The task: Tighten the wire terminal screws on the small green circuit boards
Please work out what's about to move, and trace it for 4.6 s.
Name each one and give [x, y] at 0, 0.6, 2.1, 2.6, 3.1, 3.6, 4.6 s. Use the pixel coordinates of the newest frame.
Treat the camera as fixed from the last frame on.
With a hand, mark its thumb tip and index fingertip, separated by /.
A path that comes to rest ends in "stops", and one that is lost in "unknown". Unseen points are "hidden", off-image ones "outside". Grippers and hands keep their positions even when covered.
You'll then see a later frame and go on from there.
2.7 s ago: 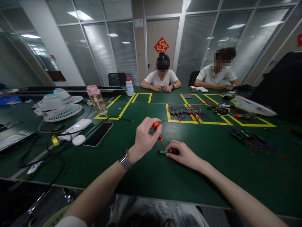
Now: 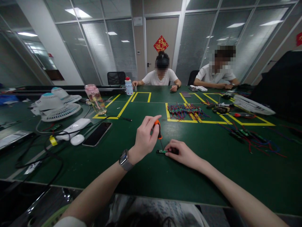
left hand: [158, 125]/[162, 117] [160, 127]/[164, 118] [162, 127]/[163, 121] [163, 127]/[165, 119] [159, 126]/[165, 118] [158, 121]/[161, 118] [161, 124]/[160, 125]

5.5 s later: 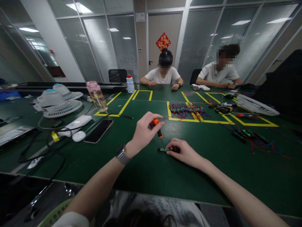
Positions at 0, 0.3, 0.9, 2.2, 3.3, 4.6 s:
left hand: [163, 123]/[163, 121] [160, 125]/[169, 120] [160, 123]/[166, 118] [163, 123]/[162, 122] [163, 123]/[164, 119] [160, 123]/[164, 119]

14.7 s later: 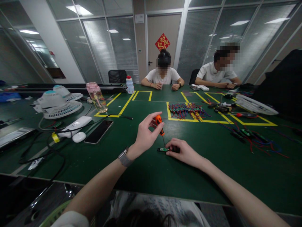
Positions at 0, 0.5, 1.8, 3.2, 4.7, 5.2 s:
orange and black screwdriver: [161, 129] [157, 124] [156, 139] [152, 134] [153, 135] [155, 136]
small green circuit board with wires: [164, 149] [164, 150] [165, 147] [215, 135] hidden hidden
left hand: [163, 124]/[162, 114] [157, 118]/[154, 109] [163, 144]/[163, 143] [163, 136]/[162, 137] stops
right hand: [167, 153]/[166, 150] [166, 145]/[167, 147] [167, 153]/[163, 139] [214, 136]/[216, 136] [220, 120]/[222, 123] [172, 111]/[172, 111]

